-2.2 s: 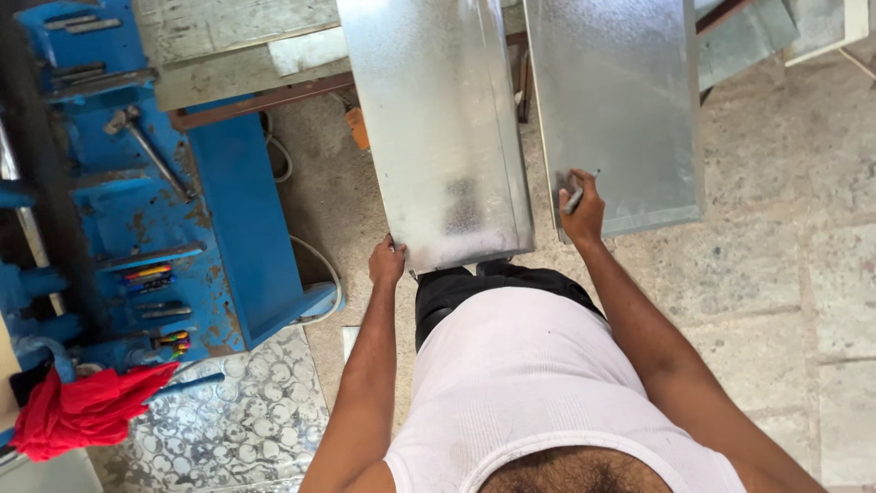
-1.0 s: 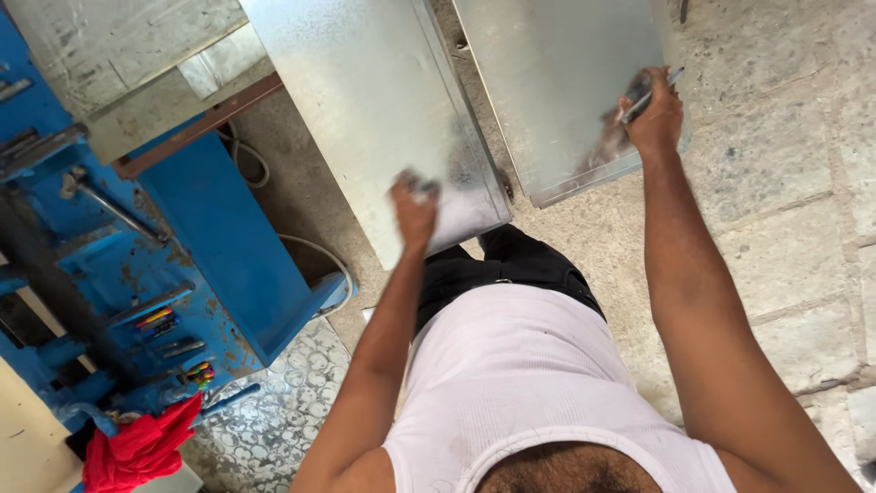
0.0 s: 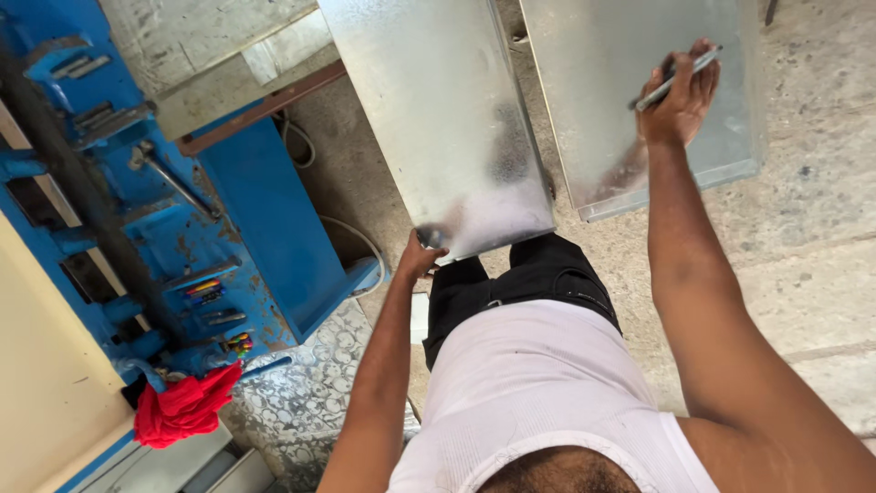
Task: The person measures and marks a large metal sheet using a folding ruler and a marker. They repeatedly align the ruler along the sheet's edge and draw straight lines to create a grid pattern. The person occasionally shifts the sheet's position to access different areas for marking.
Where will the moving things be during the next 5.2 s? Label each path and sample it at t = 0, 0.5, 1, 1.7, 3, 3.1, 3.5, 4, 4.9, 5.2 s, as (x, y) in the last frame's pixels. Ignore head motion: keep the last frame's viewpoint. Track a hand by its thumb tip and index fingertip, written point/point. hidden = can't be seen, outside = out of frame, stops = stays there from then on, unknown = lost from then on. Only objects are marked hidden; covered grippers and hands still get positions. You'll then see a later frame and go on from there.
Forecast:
grey marker pen: (673, 81) (645, 102) (595, 124) (456, 181) (476, 188) (503, 161) (519, 125) (489, 179) (413, 154) (409, 156)
small tape measure: (431, 238) (434, 211) (502, 208) (365, 223) (406, 204) (377, 193) (350, 164) (358, 145) stops
long galvanized metal sheet: (641, 89) (600, 86) (549, 97) (399, 134) (433, 114) stops
left hand: (448, 251)/(423, 231) (447, 230)/(418, 207) (521, 202)/(515, 203) (377, 219)/(377, 218) (428, 215)/(413, 186) (394, 198)/(388, 187) (357, 160)/(353, 157) (365, 143)/(359, 141) stops
right hand: (658, 68)/(674, 54) (636, 89)/(645, 80) (572, 121)/(588, 104) (451, 196)/(439, 170) (452, 204)/(461, 186) (478, 176)/(486, 157) (499, 113)/(506, 103) (477, 171)/(479, 164) (396, 144)/(397, 137) (392, 150)/(395, 138)

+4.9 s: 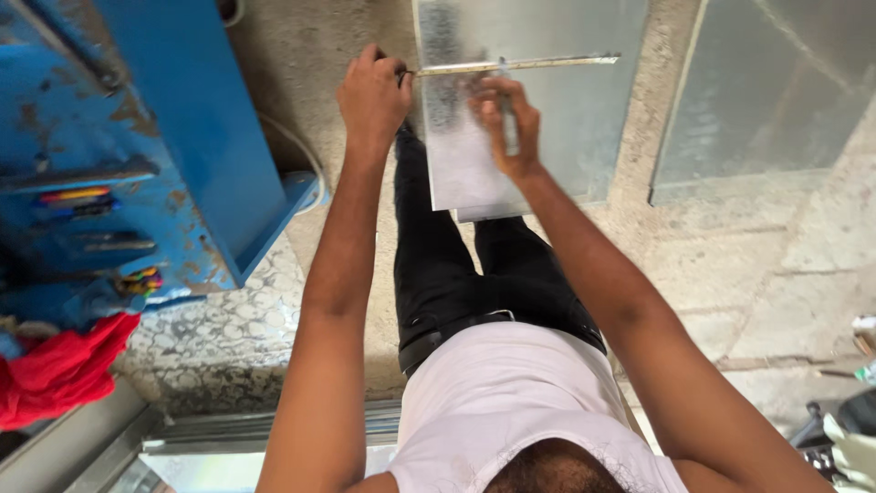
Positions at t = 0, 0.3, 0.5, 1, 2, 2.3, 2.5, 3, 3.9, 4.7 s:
grey marker pen: (509, 123) (508, 128) (517, 122) (616, 84) (486, 106) (460, 102) (460, 108) (457, 107) stops
right hand: (488, 102)/(487, 88) (486, 112)/(487, 90) (503, 116)/(503, 84) (613, 60)/(621, 50) (455, 85)/(456, 76) (432, 88)/(437, 80) (430, 92)/(437, 83) (433, 92)/(436, 83) (426, 91)/(429, 81) (425, 92)/(429, 82)

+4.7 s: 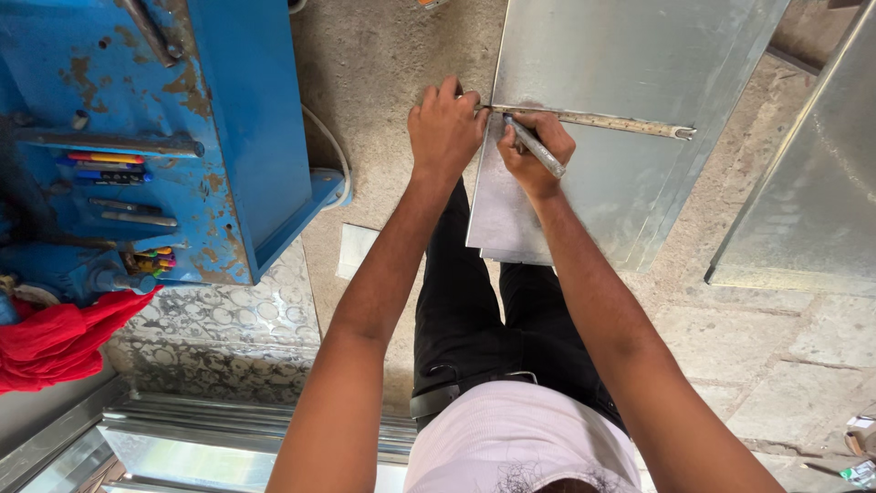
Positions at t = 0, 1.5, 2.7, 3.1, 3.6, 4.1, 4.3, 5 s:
grey marker pen: (535, 147) (645, 299) (711, 321) (721, 321) (753, 336) (704, 376) (680, 358) (606, 320)
small tape measure: (475, 107) (411, 138) (490, 238) (478, 234) (472, 243) (435, 243) (385, 229) (422, 261)
long galvanized metal sheet: (616, 107) (616, 107) (697, 124) (717, 93) (618, 139) (590, 212) stops
left hand: (487, 113)/(473, 106) (428, 131)/(412, 105) (511, 248)/(494, 230) (517, 254)/(500, 230) (504, 258)/(495, 229) (449, 260)/(449, 219) (401, 237)/(396, 218) (437, 270)/(432, 263)
right hand: (510, 125)/(519, 117) (620, 275)/(627, 266) (695, 305)/(715, 294) (705, 307)/(725, 293) (751, 308)/(769, 301) (686, 338)/(704, 334) (657, 327)/(671, 322) (576, 302)/(584, 294)

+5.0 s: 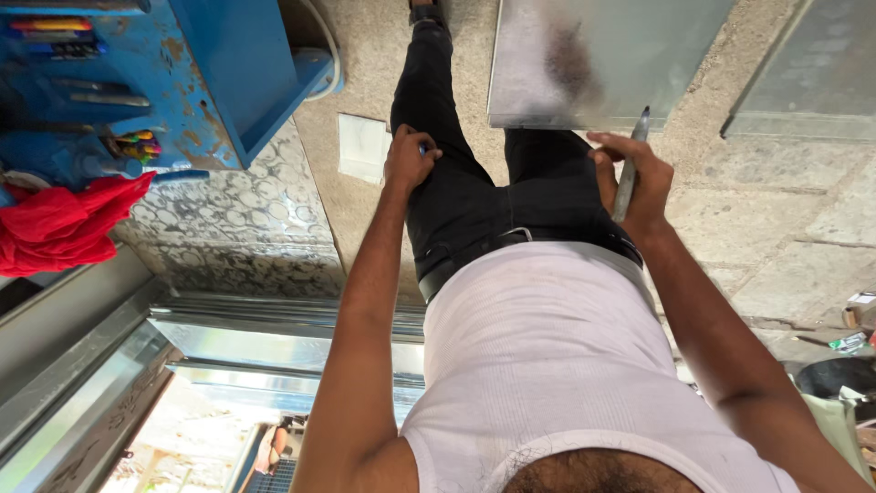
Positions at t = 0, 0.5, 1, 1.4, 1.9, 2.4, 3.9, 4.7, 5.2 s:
grey marker pen: (630, 167) (623, 160) (702, 199) (713, 201) (723, 197) (497, 220) (751, 116) (783, 48) outside
small tape measure: (423, 147) (414, 123) (428, 127) (439, 130) (454, 134) (435, 136) (513, 128) (431, 92) (414, 59)
long galvanized metal sheet: (602, 48) (602, 48) (648, 28) (653, 36) (661, 67) (661, 67) outside outside outside
left hand: (440, 155)/(434, 148) (432, 117)/(429, 110) (500, 23)/(528, 28) (501, 25)/(506, 46) (470, 144)/(466, 129) (458, 147)/(454, 137) (532, 138)/(518, 113) (452, 99)/(445, 81) (433, 62)/(426, 54)
right hand: (594, 150)/(604, 138) (593, 142)/(602, 128) (677, 173)/(693, 163) (693, 177)/(707, 167) (702, 172)/(715, 161) (492, 235)/(485, 223) (743, 92)/(773, 64) (748, 57)/(812, 22) (468, 26)/outside

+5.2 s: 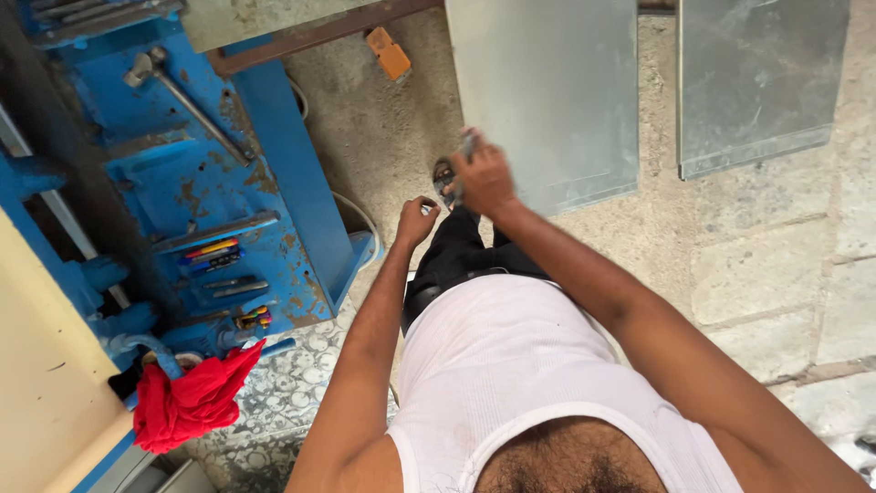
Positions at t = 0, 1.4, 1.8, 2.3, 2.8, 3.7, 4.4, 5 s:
grey marker pen: (464, 162) (578, 190) (648, 120) (607, 162) (592, 85) (515, 109) (492, 113) (491, 112)
small tape measure: (427, 210) (532, 206) (414, 174) (424, 108) (424, 104) stops
left hand: (440, 208)/(434, 204) (546, 218)/(532, 177) (429, 174)/(420, 169) (436, 108)/(424, 105) (436, 102)/(425, 101) stops
right hand: (457, 178)/(458, 155) (552, 207)/(559, 191) (615, 123)/(634, 108) (593, 148)/(603, 137) (571, 84)/(593, 57) (499, 87)/(499, 77) (471, 94)/(470, 92) (472, 91)/(472, 86)

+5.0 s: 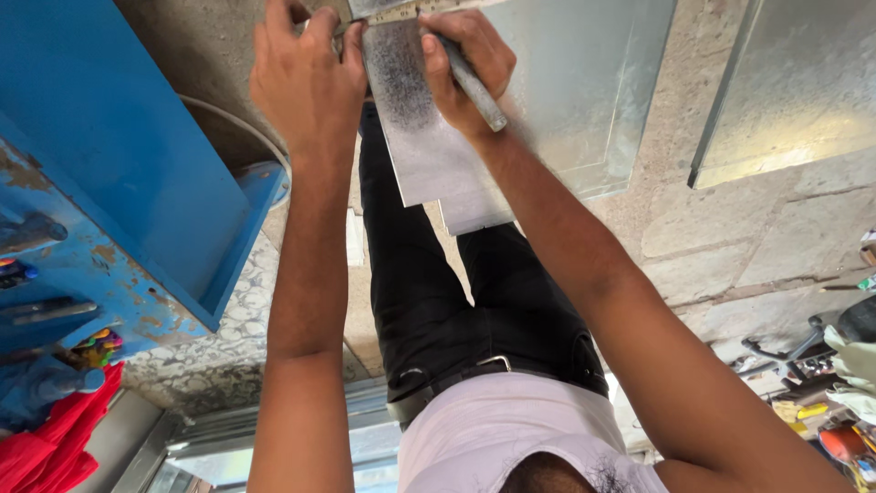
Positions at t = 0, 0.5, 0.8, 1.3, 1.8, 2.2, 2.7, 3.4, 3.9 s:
grey marker pen: (468, 81) (651, 35) (662, 18) outside (653, 3) (471, 75) (421, 76) (666, 46) (621, 75)
small tape measure: (333, 27) (324, 15) (314, 27) (297, 35) (299, 35) (309, 35) (321, 46) (353, 63) (344, 64)
left hand: (359, 25)/(333, 30) (353, 24)/(323, 14) (353, 30)/(324, 20) (334, 31)/(312, 30) (337, 33)/(309, 26) (346, 36)/(320, 29) (355, 49)/(328, 38) (387, 59)/(361, 50) (378, 61)/(353, 51)
right hand: (429, 31)/(429, 16) outside outside outside outside (435, 57)/(435, 40) (384, 53)/(391, 37) (662, 10)/(695, 1) (626, 33)/outside

